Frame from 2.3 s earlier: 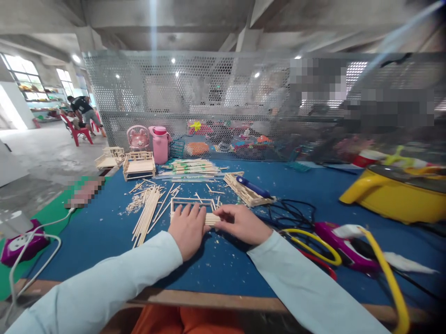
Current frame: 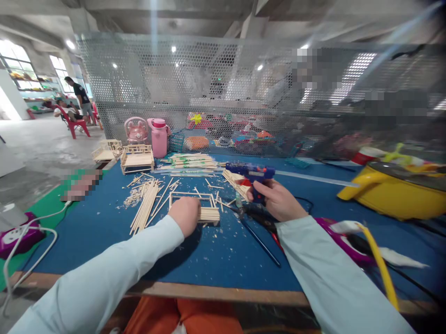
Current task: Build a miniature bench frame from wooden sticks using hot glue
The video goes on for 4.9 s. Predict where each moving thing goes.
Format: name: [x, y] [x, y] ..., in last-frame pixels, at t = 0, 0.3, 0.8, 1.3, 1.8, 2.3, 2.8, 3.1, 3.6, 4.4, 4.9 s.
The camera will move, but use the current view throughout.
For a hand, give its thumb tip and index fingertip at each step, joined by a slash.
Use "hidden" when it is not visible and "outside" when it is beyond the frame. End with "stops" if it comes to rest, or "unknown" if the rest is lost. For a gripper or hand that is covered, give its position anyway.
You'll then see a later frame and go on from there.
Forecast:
blue hot glue gun: [252, 173] [252, 182] [245, 195] [244, 195] [241, 184] [199, 189] [194, 192] [195, 192] [195, 194] [243, 180] [253, 186]
thin wooden stick: [203, 209] [187, 177] [162, 186] [161, 186] [158, 177] [148, 170] [153, 169] [154, 169] [156, 170] [185, 194] [200, 205]
left hand: [193, 211]/[197, 215] [178, 183]/[180, 187] [165, 190]/[165, 198] [164, 191]/[167, 194] [158, 184]/[162, 185] [149, 175]/[153, 172] [152, 177]/[157, 174] [153, 177]/[157, 175] [155, 178]/[160, 175] [173, 194]/[181, 186] [185, 204]/[196, 194]
right hand: [250, 181]/[249, 184] [252, 189]/[247, 196] [249, 199]/[253, 209] [247, 201]/[254, 208] [243, 190]/[243, 200] [203, 194]/[203, 200] [197, 197]/[201, 204] [198, 196]/[201, 203] [198, 197]/[196, 199] [246, 183]/[245, 175] [212, 210]/[211, 209]

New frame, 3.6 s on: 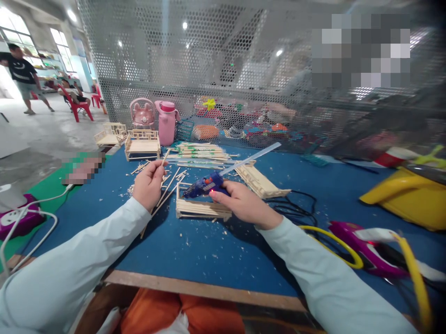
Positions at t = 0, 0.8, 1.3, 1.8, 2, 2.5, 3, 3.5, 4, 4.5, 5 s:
blue hot glue gun: [206, 186] [258, 174] [271, 183] stops
thin wooden stick: [164, 158] [195, 187] [214, 200] [209, 198] [201, 195] [202, 199] [206, 201] [208, 202] [203, 201] stops
left hand: [163, 167]/[168, 164] [183, 186]/[191, 177] [196, 198]/[210, 188] [193, 194]/[201, 179] [160, 167]/[163, 157] [162, 187]/[175, 175] [176, 201]/[195, 192] [179, 206]/[198, 196] [160, 188]/[166, 184] [177, 207]/[174, 201] [178, 207]/[177, 200]
right hand: [210, 191]/[208, 193] [262, 178]/[261, 169] [227, 206]/[225, 205] [227, 199]/[225, 205] [226, 197]/[224, 202] [228, 199]/[222, 201] [232, 202]/[227, 204] [234, 204]/[225, 206] [228, 211]/[223, 203] [224, 222]/[226, 200] [222, 220]/[231, 226]

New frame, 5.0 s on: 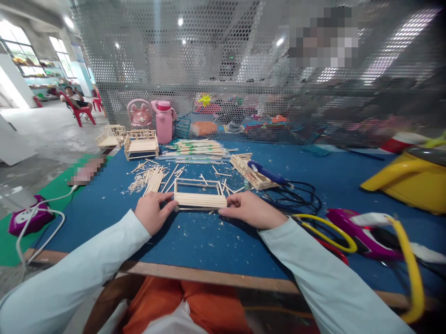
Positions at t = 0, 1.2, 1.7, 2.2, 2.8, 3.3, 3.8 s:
thin wooden stick: hidden hidden hidden hidden [254, 128] [199, 185] [199, 192]
left hand: [175, 201]/[175, 195] [181, 200]/[180, 193] [161, 198]/[155, 201] [152, 190]/[150, 196] [200, 179]/[202, 186] [177, 186]/[176, 181] [175, 189]/[170, 179]
right hand: [218, 211]/[227, 217] [219, 207]/[217, 198] [221, 195]/[223, 190] [219, 200]/[219, 197] [231, 166]/[220, 171] [226, 188]/[220, 190] [226, 191]/[218, 194]

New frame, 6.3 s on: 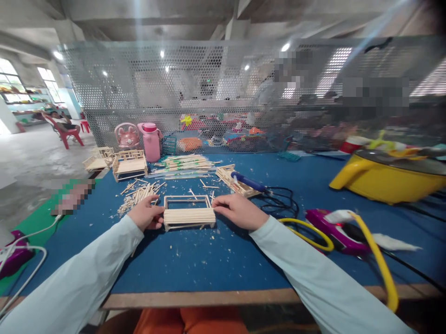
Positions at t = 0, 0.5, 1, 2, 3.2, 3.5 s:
cutting pliers with blue and red handles: hidden [291, 242] [291, 242] [257, 187] [223, 211] [220, 212]
thin wooden stick: [190, 210] [199, 208] [199, 206] [236, 219] [200, 190] [193, 201]
left hand: [166, 206]/[159, 197] [199, 207]/[198, 207] [189, 211]/[190, 213] [221, 223]/[225, 238] [194, 200]/[200, 209] [196, 204]/[205, 212]
right hand: [215, 207]/[213, 213] [205, 206]/[199, 204] [221, 201]/[220, 201] [267, 193]/[269, 195] [235, 227]/[215, 202] [231, 226]/[211, 203]

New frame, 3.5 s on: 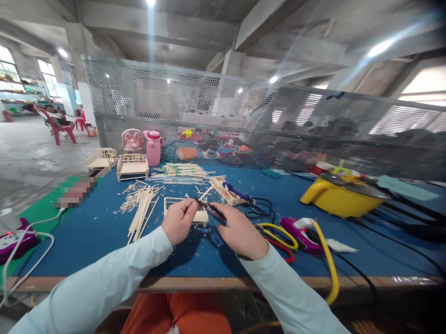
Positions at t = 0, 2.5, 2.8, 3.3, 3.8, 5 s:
cutting pliers with blue and red handles: [215, 212] [232, 211] stops
thin wooden stick: [194, 201] [207, 220] [188, 209] [186, 211] [189, 210] [198, 211]
left hand: [197, 203]/[203, 211] [167, 201]/[162, 199] [170, 201]/[166, 202] [170, 202]/[168, 204] [178, 208]/[178, 196] [191, 218]/[194, 213]
right hand: [223, 224]/[207, 205] [221, 218]/[216, 217] [207, 208]/[203, 211] [206, 210]/[200, 212] [206, 210]/[199, 214] [240, 192]/[235, 184]

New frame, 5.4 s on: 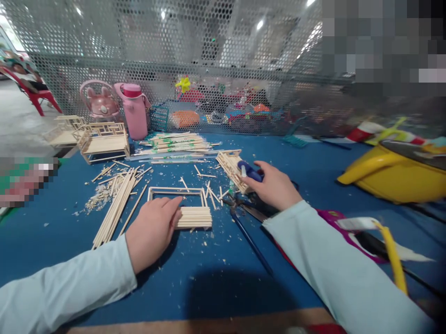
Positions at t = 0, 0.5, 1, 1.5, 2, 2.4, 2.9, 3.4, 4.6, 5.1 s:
blue hot glue gun: [251, 172] [280, 150] [251, 191] [250, 192] [256, 180] [197, 192] [193, 198] [244, 164] [247, 162] [247, 173]
thin wooden stick: [190, 208] [153, 171] [136, 199] [139, 198] [141, 198] [132, 184] [133, 186] [157, 187] [187, 210] [187, 210]
left hand: [180, 211]/[184, 200] [149, 188]/[151, 197] [140, 200]/[145, 204] [140, 201]/[146, 205] [148, 201]/[151, 209] [137, 192]/[142, 204] [135, 194]/[141, 203] [147, 199]/[155, 195] [158, 187]/[163, 179] [143, 199]/[142, 196]
right hand: [243, 176]/[251, 164] [272, 159]/[269, 167] [255, 193]/[251, 204] [254, 194]/[256, 209] [256, 183]/[255, 193] [202, 199]/[195, 197] [198, 204]/[195, 204] [240, 175]/[239, 175] [255, 168]/[245, 156] [262, 183]/[247, 161]

